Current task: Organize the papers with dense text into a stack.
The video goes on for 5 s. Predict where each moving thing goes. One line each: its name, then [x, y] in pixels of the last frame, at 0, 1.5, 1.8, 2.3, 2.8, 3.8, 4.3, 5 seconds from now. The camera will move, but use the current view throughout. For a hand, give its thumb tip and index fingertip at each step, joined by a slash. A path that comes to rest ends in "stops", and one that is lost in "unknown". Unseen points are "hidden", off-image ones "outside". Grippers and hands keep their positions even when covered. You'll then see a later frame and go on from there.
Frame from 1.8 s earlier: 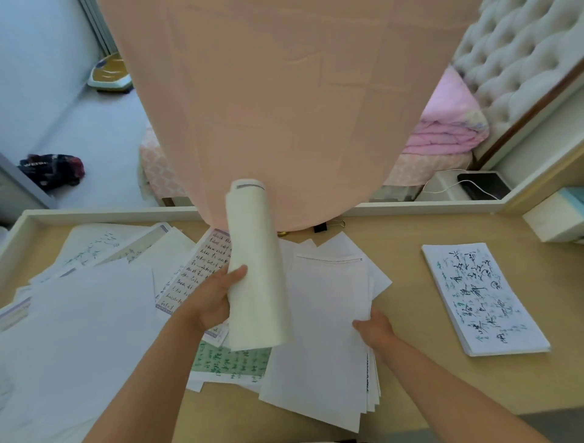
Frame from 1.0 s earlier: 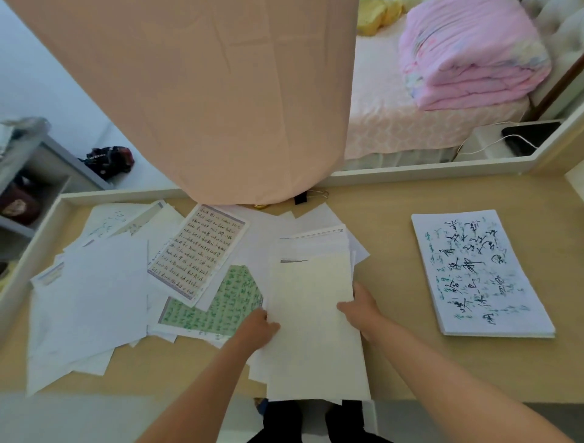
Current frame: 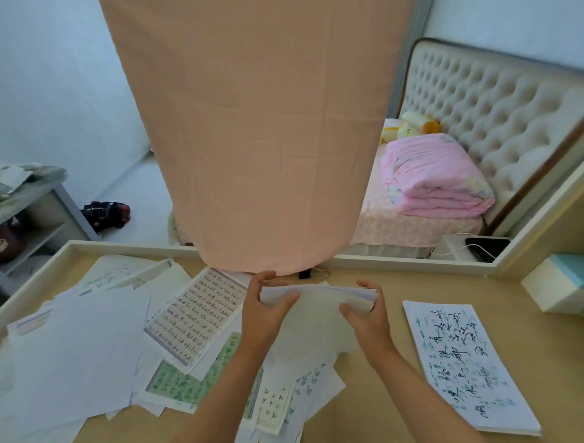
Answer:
cream-topped sheaf of papers: [315, 320] [312, 302] [305, 305] [298, 308] [293, 323] [343, 319] [441, 345] [464, 357]
left hand: [297, 291]/[278, 274] [292, 296]/[293, 288] [291, 288]/[296, 280] [245, 297]/[245, 286] [239, 294]/[236, 286] [310, 307]/[317, 288] [414, 340]/[403, 332] [459, 370]/[438, 348]
right hand: [339, 307]/[354, 284] [337, 288]/[355, 247] [327, 283]/[326, 281] [344, 311]/[347, 299] [340, 325]/[340, 315] [371, 343]/[379, 321] [479, 354]/[477, 337] [501, 376]/[507, 349]

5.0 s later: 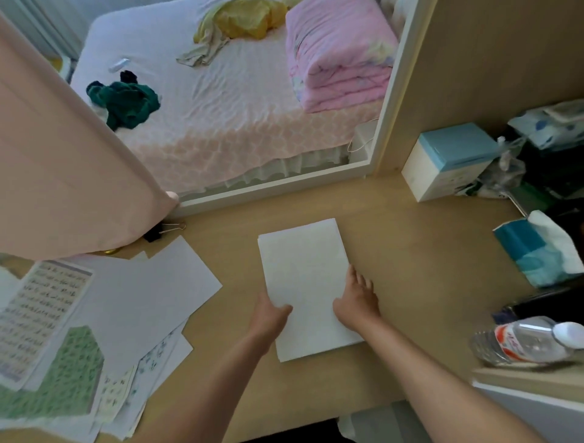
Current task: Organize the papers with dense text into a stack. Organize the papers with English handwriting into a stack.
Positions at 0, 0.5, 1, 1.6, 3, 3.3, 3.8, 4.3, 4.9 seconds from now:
cream-topped sheaf of papers: [308, 288] [246, 305] [178, 305] stops
sheaf with purple-bordered English handwriting page: [38, 318] [38, 318] [38, 318] [75, 328] [89, 323] [94, 324] [132, 323] [84, 360] [97, 352]
green handwritten sheet: [64, 379] [64, 379] [64, 379] [64, 379] [64, 379] [64, 379] [3, 385] outside outside
left hand: [291, 309]/[280, 287] [224, 318]/[219, 301] [94, 322]/[97, 306] [15, 354]/[9, 334] [33, 359]/[4, 350] [36, 370]/[19, 349] [19, 396]/outside outside outside
right hand: [343, 296]/[357, 264] [285, 308]/[298, 279] [130, 326]/[144, 306] [89, 347]/[94, 331] [116, 303]/[118, 306] [62, 325]/[77, 309] [112, 323]/[116, 309] [52, 343]/[57, 334] [68, 343]/[77, 332]

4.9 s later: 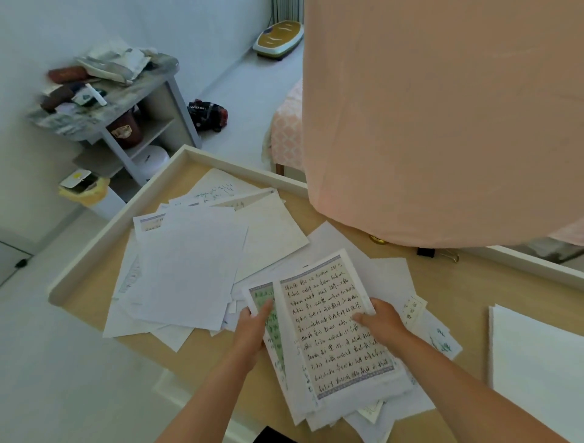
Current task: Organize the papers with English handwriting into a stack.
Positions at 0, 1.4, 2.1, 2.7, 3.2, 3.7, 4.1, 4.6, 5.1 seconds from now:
sheaf with purple-bordered English handwriting page: [336, 326] [353, 304] [421, 332] [361, 353] [328, 355] [332, 343] [395, 327] [414, 327] [396, 314]
cream sheet with bordered character rows: [411, 315] [411, 315] [334, 349] [290, 376] hidden hidden hidden hidden hidden
left hand: [273, 300]/[269, 307] [296, 319]/[286, 280] [309, 304]/[309, 307] [324, 326]/[316, 324] [306, 333]/[304, 328] [297, 314]/[301, 300] [339, 282]/[338, 262] [352, 291]/[344, 257] [352, 278]/[345, 261]
right hand: [353, 315]/[355, 308] [369, 287]/[370, 265] [454, 336]/[457, 330] [384, 348]/[384, 342] [359, 342]/[362, 328] [362, 318]/[383, 302] [420, 329]/[421, 319] [445, 337]/[442, 330] [419, 324]/[431, 311]

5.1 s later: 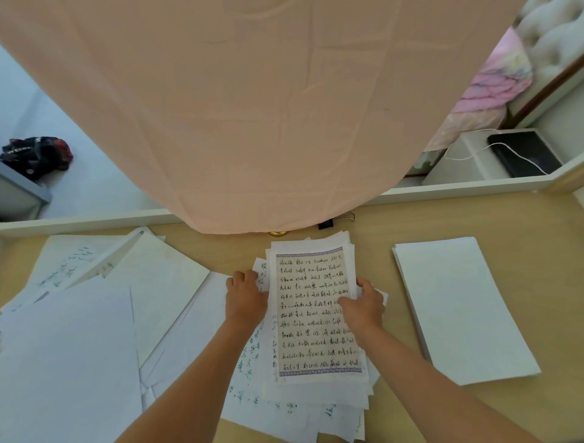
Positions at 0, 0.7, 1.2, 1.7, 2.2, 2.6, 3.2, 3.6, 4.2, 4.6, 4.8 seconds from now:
sheaf with purple-bordered English handwriting page: [317, 311] [344, 318] [352, 305] [334, 331] [296, 360] [301, 356] [318, 343] [284, 377] [278, 394] [336, 362] [326, 358]
blank white sheet: hidden hidden [186, 358] [186, 358] [186, 358] [186, 358] [186, 358] [186, 358] [186, 358] [205, 355] [212, 359]
left hand: [266, 289]/[254, 273] [282, 298]/[279, 273] [274, 293]/[269, 302] [241, 343]/[244, 346] [244, 377]/[241, 356] [237, 374]/[247, 369] [252, 415]/[245, 380] [237, 379]/[229, 369] [235, 393]/[238, 363] [263, 383]/[252, 342] [267, 387]/[266, 351]
right hand: [342, 301]/[348, 281] [364, 301]/[363, 288] [381, 293]/[379, 288] [361, 316]/[360, 309] [312, 339]/[316, 311] [324, 331]/[322, 324] [344, 325]/[343, 317] [310, 355]/[305, 336] [309, 380]/[312, 364] [365, 365]/[366, 355] [358, 352]/[358, 340]

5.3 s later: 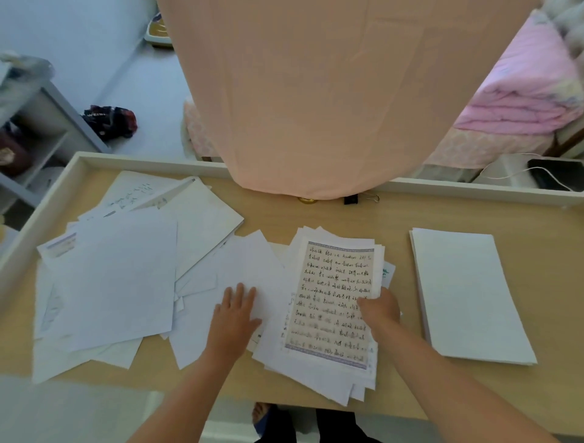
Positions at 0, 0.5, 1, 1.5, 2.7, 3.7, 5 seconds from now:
sheaf with purple-bordered English handwriting page: [332, 304] [337, 304] [321, 318] [329, 312] [323, 305] [329, 294] [335, 309]
blank white sheet: [226, 294] [224, 279] [315, 326] [323, 319] [313, 314] [320, 304] [330, 314]
thin cream sheet with notes: hidden [259, 283] [259, 283] [259, 283] [259, 283] [259, 283] [241, 298]
left hand: [261, 325]/[248, 291] [229, 282]/[237, 287] [300, 296]/[305, 284] [294, 296]/[271, 279] [285, 299]/[285, 284] [293, 291]/[294, 269] [267, 264]/[263, 262]
right hand: [362, 300]/[363, 293] [365, 304]/[367, 295] [357, 316]/[357, 304] [371, 303]/[374, 289] [376, 265]/[374, 269] [382, 262]/[374, 264] [382, 294]/[388, 272]

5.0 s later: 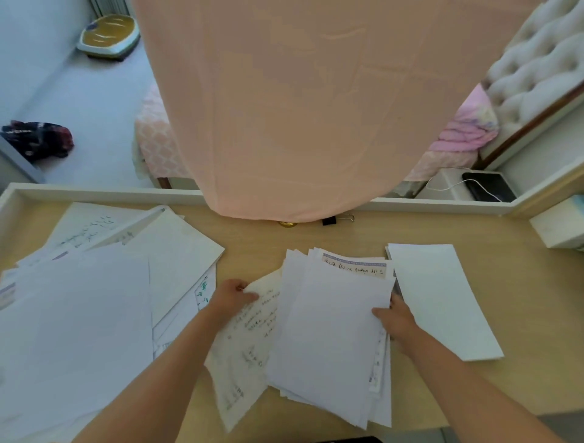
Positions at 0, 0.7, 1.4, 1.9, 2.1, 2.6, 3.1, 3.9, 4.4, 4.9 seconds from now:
sheaf with purple-bordered English handwriting page: [330, 333] [334, 321] [317, 316] [308, 321] [286, 315] [278, 315] [298, 307] [296, 298] [361, 283] [363, 285]
blank white sheet: [327, 340] [331, 327] [315, 326] [305, 328] [284, 322] [275, 323] [296, 315] [292, 305] [360, 293] [364, 290]
thin cream sheet with notes: [245, 343] [267, 325] hidden hidden hidden hidden hidden hidden hidden hidden
left hand: [258, 296]/[253, 294] [233, 300]/[229, 307] [299, 301]/[289, 306] [279, 313]/[275, 305] [259, 319]/[253, 312] [243, 326]/[238, 311] [270, 312]/[263, 301] [273, 316]/[265, 301] [338, 280]/[313, 257] [345, 264]/[319, 253]
right hand: [374, 313]/[375, 290] [384, 306]/[379, 294] [354, 299]/[353, 286] [366, 303]/[357, 284] [345, 304]/[342, 274] [339, 304]/[348, 283] [334, 293]/[340, 290] [337, 311]/[336, 298] [394, 284]/[397, 263] [396, 275]/[390, 247]

